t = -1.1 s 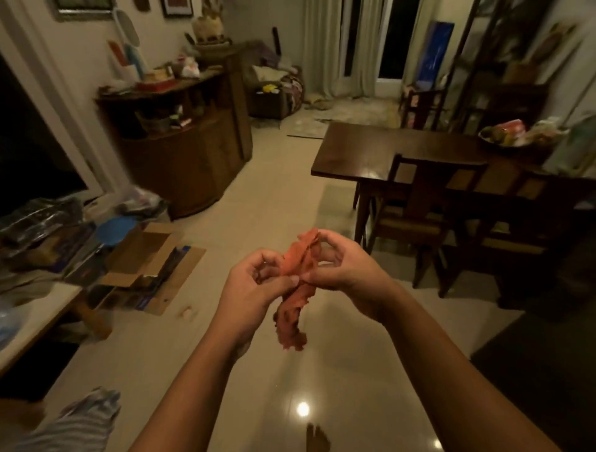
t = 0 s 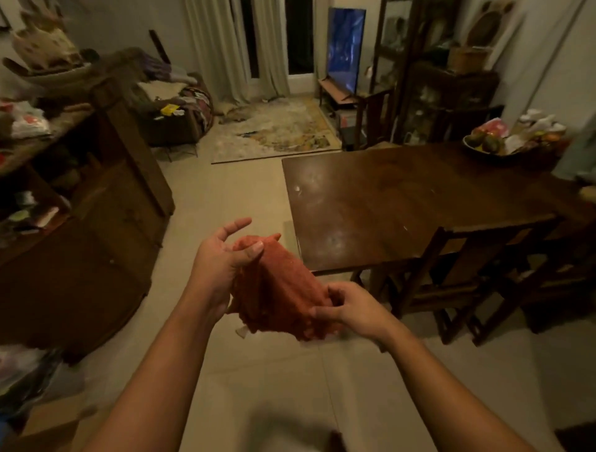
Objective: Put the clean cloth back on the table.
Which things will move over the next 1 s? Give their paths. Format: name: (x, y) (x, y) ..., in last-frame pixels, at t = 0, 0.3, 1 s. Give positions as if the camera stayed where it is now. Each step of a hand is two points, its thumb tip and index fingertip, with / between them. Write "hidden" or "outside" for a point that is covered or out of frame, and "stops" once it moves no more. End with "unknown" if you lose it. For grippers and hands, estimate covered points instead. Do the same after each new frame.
orange-red cloth: (279, 289) (274, 226) (280, 178)
left hand: (266, 250)/(254, 220) (270, 190)/(260, 172) (275, 159)/(277, 154)
right hand: (307, 311)/(310, 303) (294, 248)/(297, 245) (289, 192)/(288, 192)

